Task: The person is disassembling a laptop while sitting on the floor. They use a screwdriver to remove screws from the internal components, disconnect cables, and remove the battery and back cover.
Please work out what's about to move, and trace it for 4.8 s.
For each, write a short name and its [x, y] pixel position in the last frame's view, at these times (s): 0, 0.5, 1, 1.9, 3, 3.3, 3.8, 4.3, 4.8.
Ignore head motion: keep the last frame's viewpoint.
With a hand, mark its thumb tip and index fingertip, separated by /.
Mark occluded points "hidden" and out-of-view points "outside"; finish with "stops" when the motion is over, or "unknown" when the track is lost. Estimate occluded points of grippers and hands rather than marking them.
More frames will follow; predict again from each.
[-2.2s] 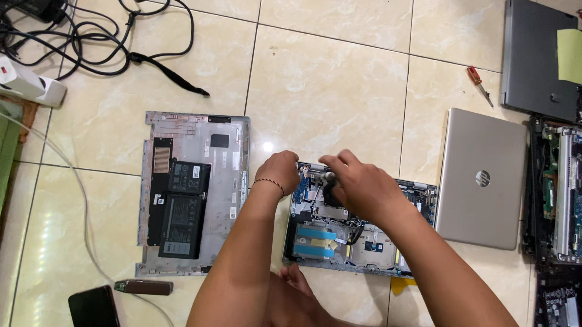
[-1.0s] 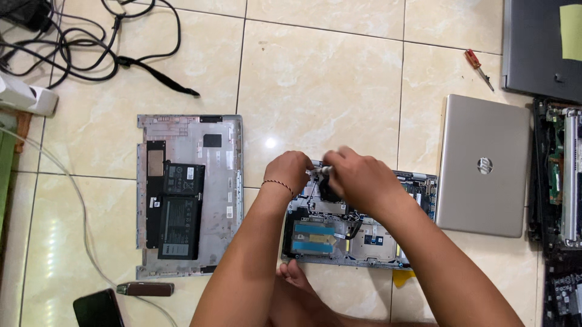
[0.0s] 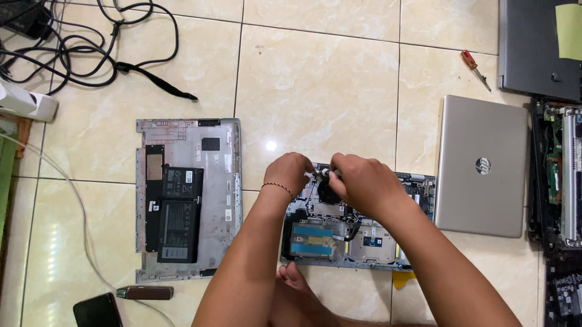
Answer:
black and silver screwdriver: [331, 173] [339, 174] [335, 175] [312, 177] [309, 169] [309, 170] [312, 174] [317, 174] [339, 168]
left hand: [305, 178]/[312, 170] [279, 171]/[278, 171] [280, 176]/[275, 172] [282, 169]/[281, 168] [288, 168]/[292, 172] [288, 168]/[293, 171] [291, 172]/[296, 175] [295, 177]/[301, 177] [306, 178]/[311, 171]
right hand: [337, 175]/[336, 169] [336, 173]/[338, 172] [331, 174]/[335, 173] [316, 186]/[312, 170] [319, 178]/[314, 163] [318, 178]/[309, 165] [323, 178]/[312, 166] [332, 185]/[321, 169] [346, 171]/[343, 167]

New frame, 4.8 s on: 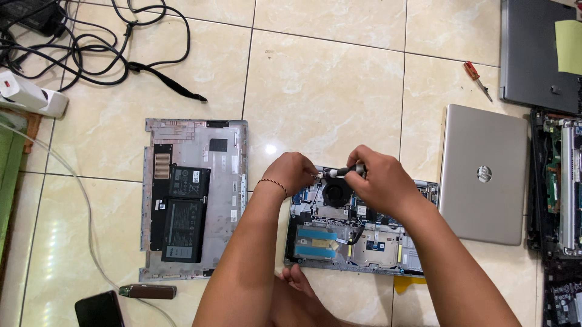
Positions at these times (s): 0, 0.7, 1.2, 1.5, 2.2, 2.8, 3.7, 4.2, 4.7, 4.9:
black and silver screwdriver: [346, 171] [338, 162] [336, 162] [334, 162] [316, 169] [312, 167] [328, 166] [476, 203] [467, 207] [465, 205]
left hand: [312, 181]/[316, 173] [282, 178]/[276, 172] [281, 179]/[277, 174] [285, 169]/[286, 171] [291, 171]/[293, 171] [291, 173]/[293, 170] [294, 172]/[293, 167] [334, 189]/[328, 170] [357, 221]/[370, 191] [356, 220]/[370, 191]
right hand: [353, 174]/[350, 170] [332, 162]/[338, 161] [329, 160]/[335, 160] [327, 159]/[332, 160] [318, 167]/[320, 167] [319, 165]/[323, 162] [326, 168]/[336, 168] [471, 201]/[478, 202] [466, 206]/[474, 207] [462, 204]/[470, 205]

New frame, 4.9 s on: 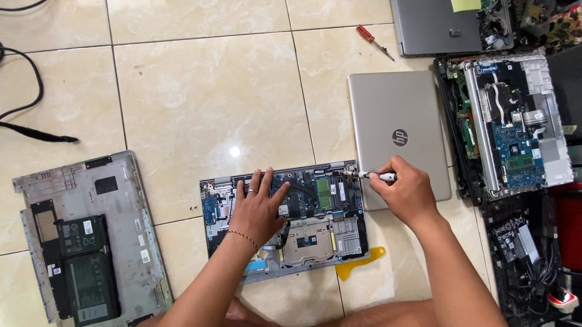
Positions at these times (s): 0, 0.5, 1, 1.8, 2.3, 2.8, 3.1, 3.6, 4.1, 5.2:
black and silver screwdriver: [378, 176] [368, 174] [356, 168] [360, 166] [364, 168] [368, 170] [362, 170] [367, 167] [352, 185] [390, 180]
right hand: [375, 177]/[384, 175] [369, 177]/[373, 173] [366, 175]/[365, 170] [368, 174]/[352, 150] [368, 177]/[356, 152] [365, 176]/[360, 156] [367, 170]/[361, 154] [371, 171]/[367, 161] [361, 184]/[356, 180] [392, 181]/[397, 179]

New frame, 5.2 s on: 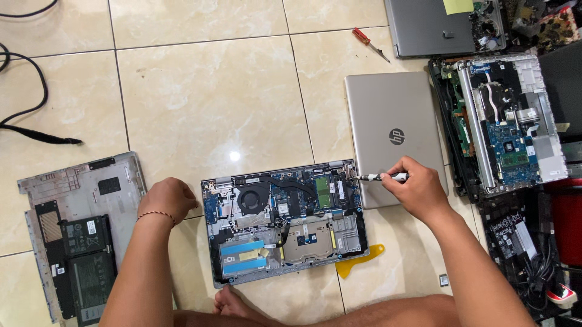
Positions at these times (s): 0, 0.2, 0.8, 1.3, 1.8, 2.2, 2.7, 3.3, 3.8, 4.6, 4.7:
black and silver screwdriver: [386, 177] [385, 176] [373, 181] [363, 179] [362, 184] [362, 182] [363, 180] [362, 181] [366, 180] [373, 203] [366, 212]
left hand: [195, 205]/[195, 204] [196, 207]/[194, 206] [198, 208]/[196, 206] [197, 201]/[197, 202] [236, 198]/[230, 182] [227, 199]/[219, 179] [234, 200]/[223, 176] [223, 195]/[211, 172] [221, 195]/[211, 172] [303, 219]/[312, 193] [309, 220]/[318, 199]
right hand: [388, 178]/[393, 176] [387, 178]/[392, 175] [373, 182]/[377, 185] [367, 179]/[376, 181] [372, 182]/[382, 183] [371, 179]/[370, 166] [373, 177]/[366, 160] [375, 184]/[359, 160] [376, 186]/[364, 162] [396, 199]/[391, 198] [391, 204]/[385, 204]

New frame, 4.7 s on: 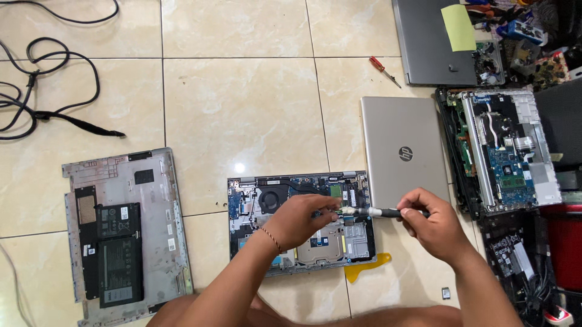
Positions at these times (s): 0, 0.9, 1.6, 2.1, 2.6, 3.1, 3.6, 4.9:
black and silver screwdriver: [383, 213] [405, 249] stops
left hand: [332, 216]/[340, 198] [224, 226]/[220, 225] [243, 190]/[244, 184] [241, 192]/[242, 183] [239, 192]/[238, 180] [240, 192]/[242, 182] [240, 191]/[239, 184] [239, 186]/[235, 178]
right hand: [404, 209]/[399, 209] [413, 253]/[415, 252] [251, 193]/[251, 184] [246, 189]/[251, 185] [247, 191]/[251, 184] [245, 190]/[240, 184] [253, 186]/[248, 180] [246, 174]/[250, 178]

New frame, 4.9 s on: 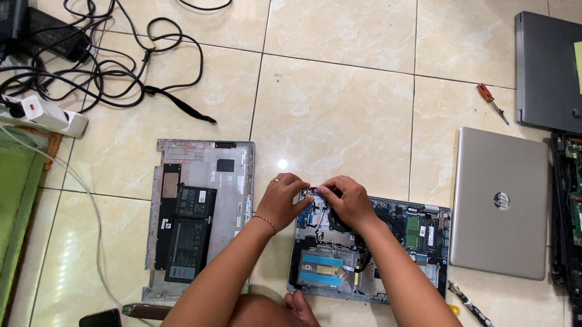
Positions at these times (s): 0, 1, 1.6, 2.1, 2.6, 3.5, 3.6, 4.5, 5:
opened laptop with exposed motherboard: [372, 247] [372, 251] [370, 250] [370, 250] [370, 250] [370, 250] [370, 250] [370, 245] [385, 261]
left hand: [310, 197]/[307, 187] [300, 191]/[299, 187] [427, 253]/[433, 242] [426, 259]/[430, 232] [422, 255]/[430, 229] [423, 254]/[433, 230] [424, 255]/[433, 230] [322, 249]/[286, 231] [322, 244]/[292, 226]
right hand: [321, 187]/[324, 191] [440, 257]/[446, 243] [442, 227]/[444, 216] [435, 230]/[442, 218] [437, 228]/[441, 220] [453, 208]/[455, 211] [453, 208]/[455, 210] [423, 276]/[435, 265] [458, 284]/[462, 276]

